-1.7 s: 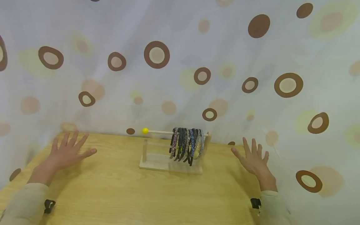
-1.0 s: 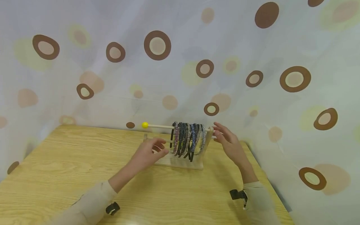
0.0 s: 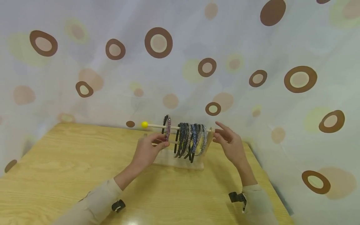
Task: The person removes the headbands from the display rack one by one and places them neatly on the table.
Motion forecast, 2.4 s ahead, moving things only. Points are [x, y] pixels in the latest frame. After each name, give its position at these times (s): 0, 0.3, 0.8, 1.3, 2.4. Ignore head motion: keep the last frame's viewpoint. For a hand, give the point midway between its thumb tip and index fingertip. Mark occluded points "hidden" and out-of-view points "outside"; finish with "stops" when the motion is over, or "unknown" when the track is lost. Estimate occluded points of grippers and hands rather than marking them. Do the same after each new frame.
black headband with pink beads: [167, 129] [162, 122] [155, 114] [135, 105] [90, 124]
left hand: [173, 140] [164, 129] [147, 115] [126, 106] [85, 117]

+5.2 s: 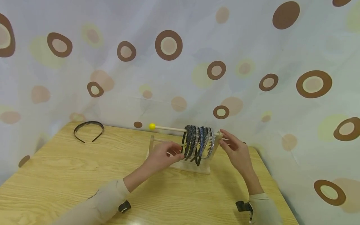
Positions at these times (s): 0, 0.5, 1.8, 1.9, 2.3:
black headband with dark beads: [187, 142] [187, 142] [179, 120] [178, 117] hidden
left hand: [187, 150] [190, 152] [180, 136] [178, 134] unknown

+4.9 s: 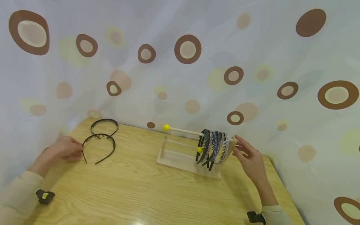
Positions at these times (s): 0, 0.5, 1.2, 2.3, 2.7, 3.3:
black toothed headband: [204, 146] [204, 146] [204, 146] [205, 143] [200, 138] [190, 126]

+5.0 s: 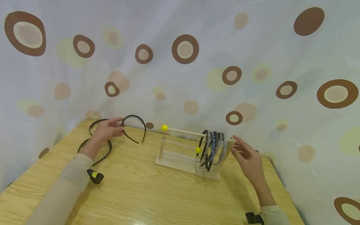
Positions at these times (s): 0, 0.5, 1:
black toothed headband: [134, 129] [131, 134] [130, 135]
left hand: [130, 122] [127, 128] [124, 130]

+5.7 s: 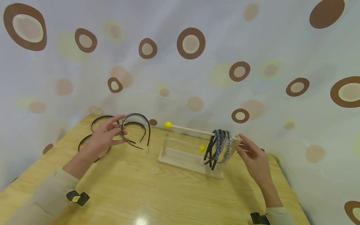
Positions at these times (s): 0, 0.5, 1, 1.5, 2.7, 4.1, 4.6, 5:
black headband with silver rhinestones: [136, 129] [131, 148] [124, 152] stops
black headband with blue beads: [216, 147] [216, 147] [216, 147] [216, 147] [215, 147] [207, 137] [196, 130] [183, 125]
left hand: [130, 121] [127, 136] [119, 141] [115, 139] [214, 143] [209, 134] [194, 128] [178, 123]

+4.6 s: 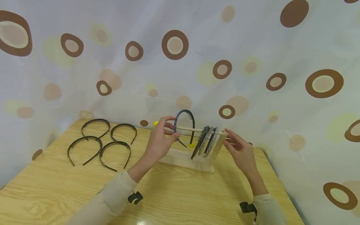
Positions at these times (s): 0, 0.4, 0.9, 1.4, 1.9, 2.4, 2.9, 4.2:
black headband with blue beads: [184, 127] [172, 122] [152, 116] [148, 122] [152, 134] [152, 137] stops
black headband with gray beads: [200, 142] [200, 142] [200, 142] [200, 142] [200, 142] [200, 142] [200, 142] [226, 149]
wooden display rack with yellow knobs: [186, 148] [186, 148] [190, 150] [199, 152] [200, 151] [200, 151] [200, 151] hidden
left hand: [182, 125] [167, 121] [145, 113] [142, 118] [148, 129] [147, 129] [165, 135] [229, 149]
right hand: [227, 135] [227, 136] [232, 136] [240, 137] stops

